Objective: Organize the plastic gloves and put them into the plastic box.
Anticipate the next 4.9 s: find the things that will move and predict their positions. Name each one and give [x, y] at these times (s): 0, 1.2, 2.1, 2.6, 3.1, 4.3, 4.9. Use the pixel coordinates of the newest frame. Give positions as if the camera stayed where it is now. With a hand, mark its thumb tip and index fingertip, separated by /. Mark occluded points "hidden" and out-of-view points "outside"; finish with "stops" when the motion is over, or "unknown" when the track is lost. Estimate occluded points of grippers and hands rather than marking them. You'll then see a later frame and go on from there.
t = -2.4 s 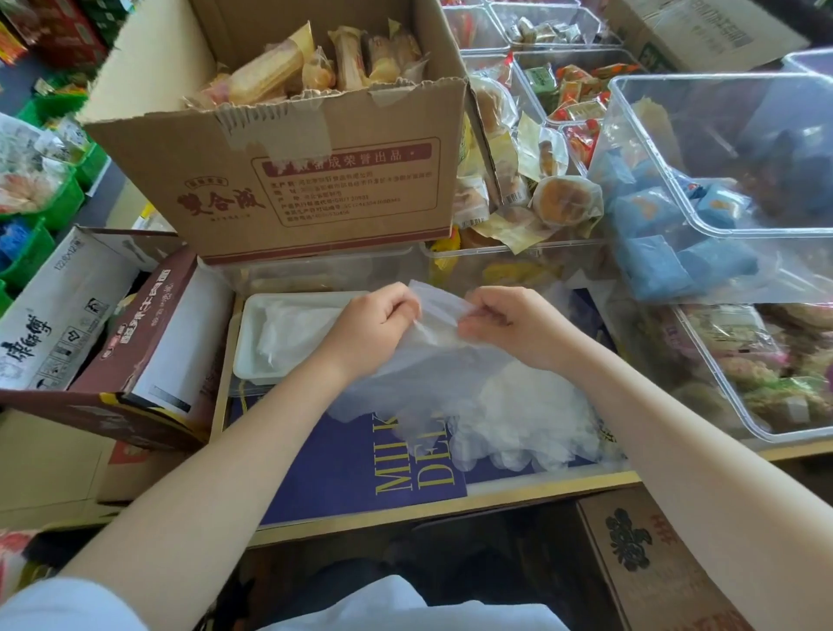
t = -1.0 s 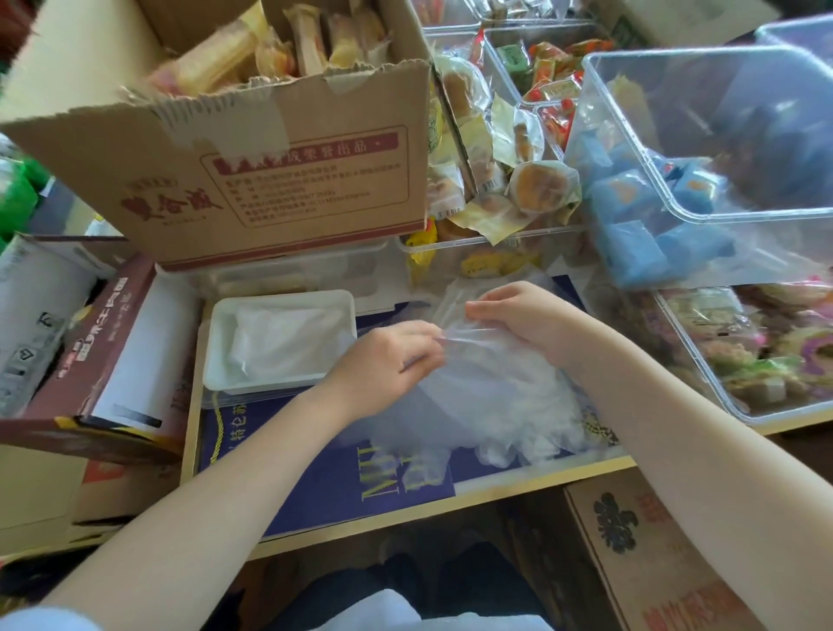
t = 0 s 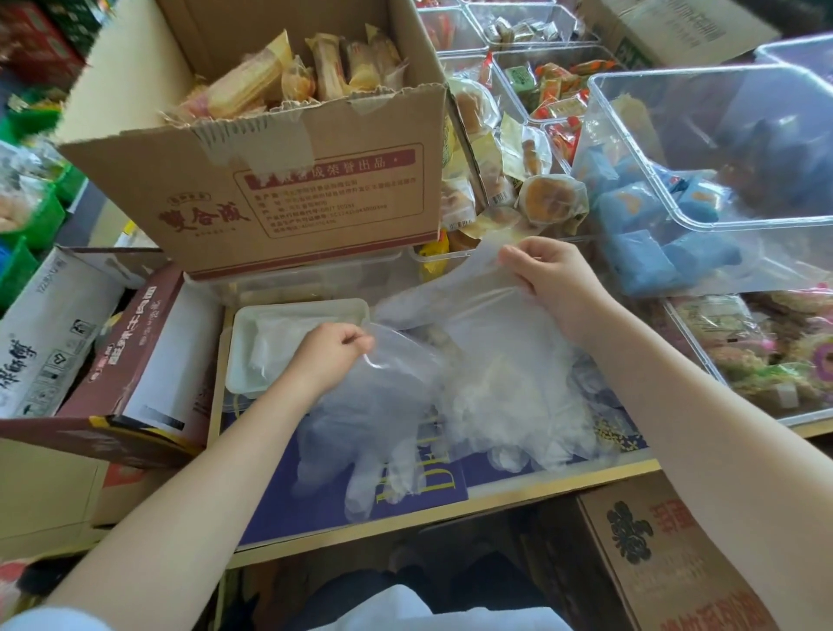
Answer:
stack of clear plastic gloves: [367, 416] [404, 382] [408, 371] [381, 344] [385, 378] [395, 390] [436, 398]
clear plastic glove: [488, 312] [466, 367] hidden hidden hidden hidden hidden
left hand: [372, 336]/[377, 349] [399, 354]/[406, 354] [374, 305]/[390, 309] [352, 312]/[374, 312] [341, 323]/[356, 324] [397, 319]/[404, 330] [394, 383]/[395, 393]
right hand: [497, 249]/[505, 270] [431, 290]/[425, 280] [459, 309]/[469, 307] [396, 374]/[395, 332] [425, 338]/[408, 334] [398, 330]/[400, 292] [436, 325]/[444, 344]

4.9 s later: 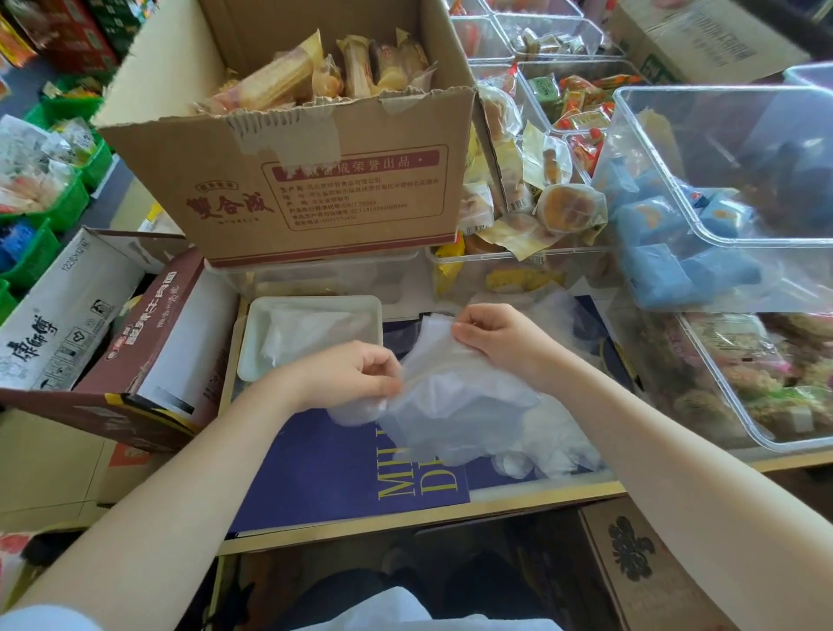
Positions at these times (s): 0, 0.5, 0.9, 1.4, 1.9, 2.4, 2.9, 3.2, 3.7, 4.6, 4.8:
stack of clear plastic gloves: [445, 397] [449, 379] [445, 402] [482, 402] [555, 360] [497, 329] [444, 306] [481, 276] [525, 305] [513, 327] [527, 327]
clear plastic glove: hidden hidden hidden [547, 359] [646, 331] [588, 264] [555, 250] [549, 286] hidden hidden hidden
left hand: [405, 379]/[405, 390] [430, 311]/[439, 326] [428, 344]/[427, 348] [485, 345]/[474, 362] [567, 327]/[564, 333] [523, 263]/[503, 286] [410, 224]/[417, 240] [472, 208]/[481, 247] [514, 239]/[533, 232] [516, 274]/[518, 276] [501, 315]/[482, 327]
right hand: [450, 324]/[457, 344] [484, 372]/[499, 379] [524, 371]/[536, 342] [535, 326]/[536, 329] [567, 284]/[562, 279] [592, 200]/[593, 225] [586, 199]/[591, 230] [534, 222]/[542, 241] [542, 216]/[529, 231] [523, 282]/[551, 279] [540, 274]/[586, 264]

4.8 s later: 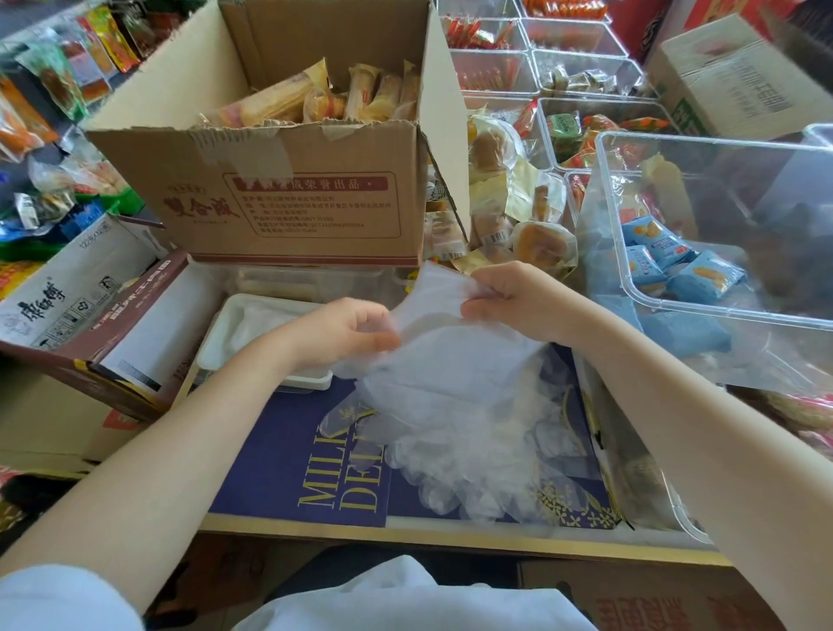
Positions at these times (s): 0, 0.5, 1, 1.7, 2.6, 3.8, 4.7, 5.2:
stack of clear plastic gloves: [436, 358] [460, 362] [416, 418] [407, 423] [399, 421] [401, 424] [407, 410] [409, 428]
left hand: [411, 342]/[395, 351] [442, 344]/[426, 356] [391, 378]/[385, 371] [366, 378]/[361, 386] [368, 393]/[360, 389] [368, 378]/[361, 384] [375, 398]/[373, 394] [378, 362]/[386, 373]
right hand: [462, 307]/[499, 303] [457, 295]/[464, 305] [442, 385]/[451, 388] [456, 375]/[465, 354] [407, 431]/[406, 436] [422, 421]/[406, 431] [446, 375]/[446, 380] [454, 413]/[453, 410]

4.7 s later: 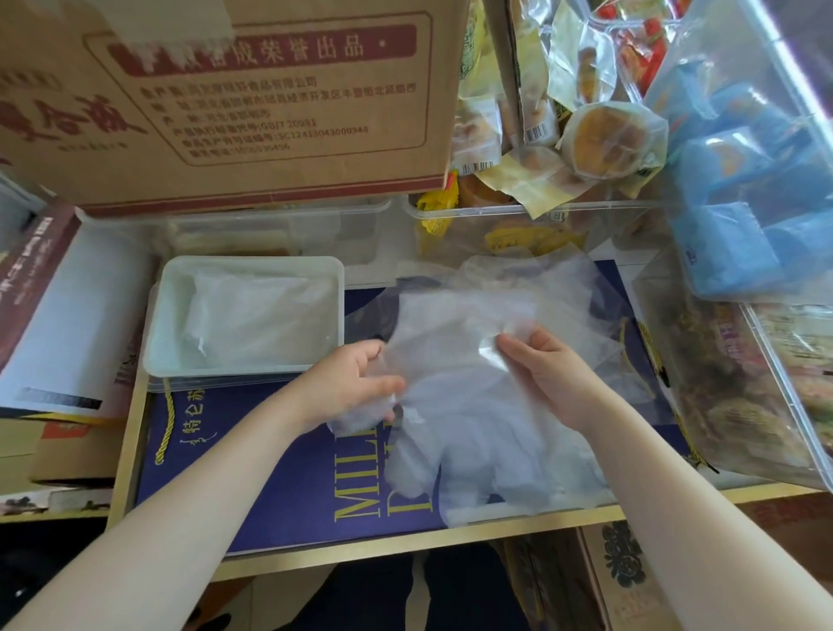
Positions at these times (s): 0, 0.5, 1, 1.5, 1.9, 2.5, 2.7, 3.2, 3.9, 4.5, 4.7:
stack of clear plastic gloves: [456, 390] [452, 405] [439, 435] [559, 371] [523, 337] [441, 299] [432, 290] [558, 307] [568, 285] [567, 298] [542, 315]
clear plastic glove: hidden hidden [549, 346] [600, 276] [580, 222] [574, 240] [626, 253] hidden hidden hidden hidden
left hand: [413, 383]/[404, 374] [399, 328]/[409, 339] [444, 351]/[407, 367] [569, 303]/[560, 314] [548, 249]/[511, 272] [429, 195]/[407, 226] [399, 152]/[401, 203] [518, 197]/[547, 217] [517, 209]/[569, 212] [456, 347]/[477, 346] [494, 294]/[498, 289]
right hand: [496, 336]/[499, 343] [501, 376]/[502, 374] [553, 316]/[563, 330] [603, 280]/[615, 275] [609, 257]/[623, 245] [588, 186]/[605, 195] [616, 165]/[624, 196] [542, 217]/[541, 238] [611, 213]/[667, 151] [628, 199]/[616, 204] [602, 224]/[583, 224]

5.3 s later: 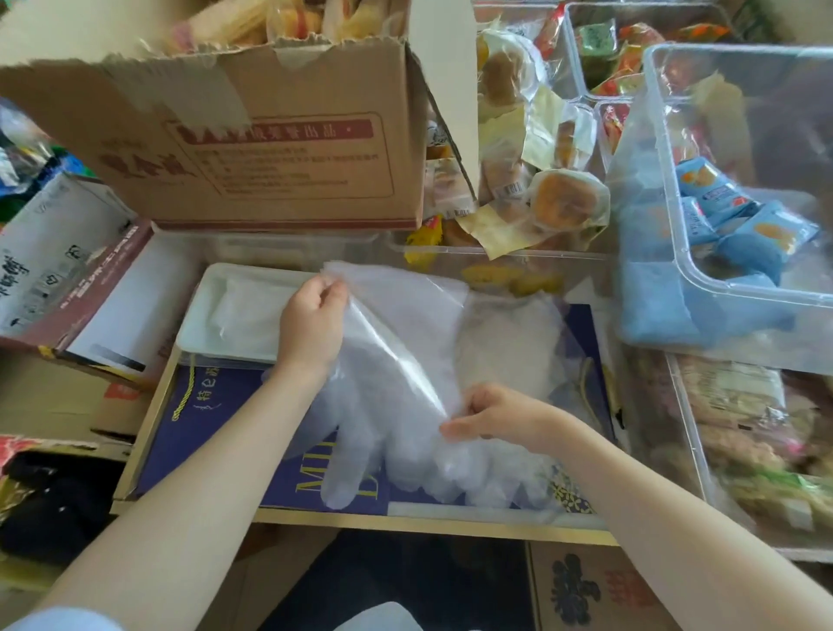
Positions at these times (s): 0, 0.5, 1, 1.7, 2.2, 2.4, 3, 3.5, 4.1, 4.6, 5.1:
stack of clear plastic gloves: [384, 377] [381, 421] [434, 393] [412, 378] [375, 317] [400, 286] [462, 344] [475, 352] [446, 370] [421, 420] [409, 405]
clear plastic glove: hidden [505, 372] [495, 347] [511, 342] [532, 325] [516, 363] hidden hidden hidden hidden hidden
left hand: [337, 279]/[345, 301] [397, 343]/[398, 352] [450, 330]/[448, 345] [421, 306]/[420, 322] [376, 235]/[372, 251] [400, 206]/[400, 236] [473, 237]/[490, 246] [399, 326]/[404, 345] [438, 279]/[432, 300] [368, 369]/[368, 371] [375, 368]/[381, 359]
right hand: [438, 432]/[460, 434] [525, 353]/[539, 329] [499, 331]/[507, 325] [504, 282]/[509, 284] [487, 305]/[488, 308] [463, 359]/[449, 360] [464, 260]/[476, 238] [481, 260]/[510, 269] [470, 321]/[484, 313] [484, 374]/[488, 359] [441, 381]/[474, 341]

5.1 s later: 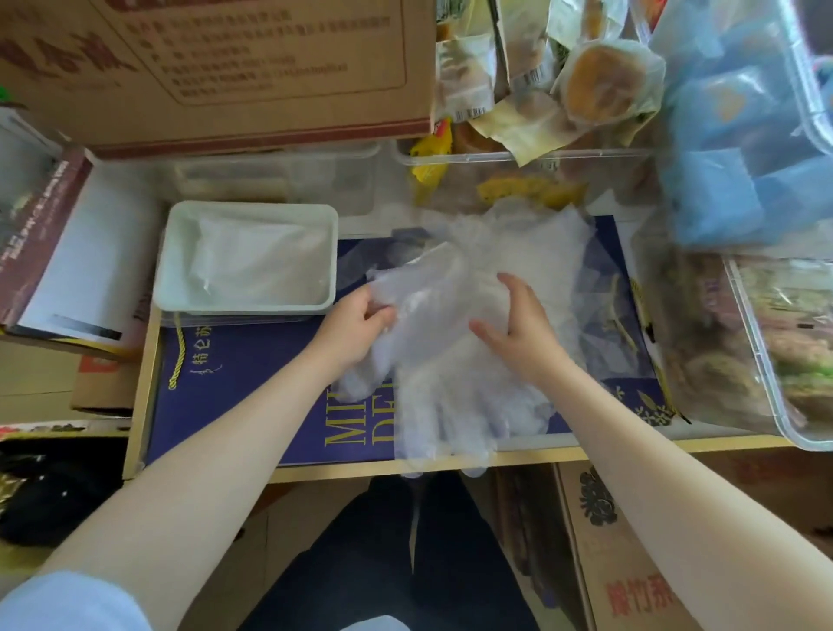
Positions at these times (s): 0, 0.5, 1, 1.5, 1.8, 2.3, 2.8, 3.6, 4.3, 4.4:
stack of clear plastic gloves: [436, 345] [425, 331] [412, 355] [427, 359] [445, 316] [383, 339] [289, 305] [343, 273] [364, 307] [358, 308]
clear plastic glove: hidden hidden [529, 289] [514, 256] [519, 258] [487, 277] [503, 222] hidden hidden hidden
left hand: [393, 309]/[398, 298] [388, 278]/[389, 274] [399, 270]/[397, 274] [427, 288]/[420, 304] [467, 248]/[458, 268] [403, 272]/[389, 278] [268, 205]/[283, 222] [329, 145]/[341, 153] [375, 209]/[397, 230] [383, 219]/[407, 236]
right hand: [470, 315]/[500, 268] [457, 306]/[457, 317] [532, 275]/[549, 244] [526, 241]/[538, 245] [507, 250]/[526, 247] [470, 194]/[476, 196] [587, 122]/[575, 159] [364, 261]/[344, 262] [397, 184]/[414, 188] [405, 186]/[417, 181]

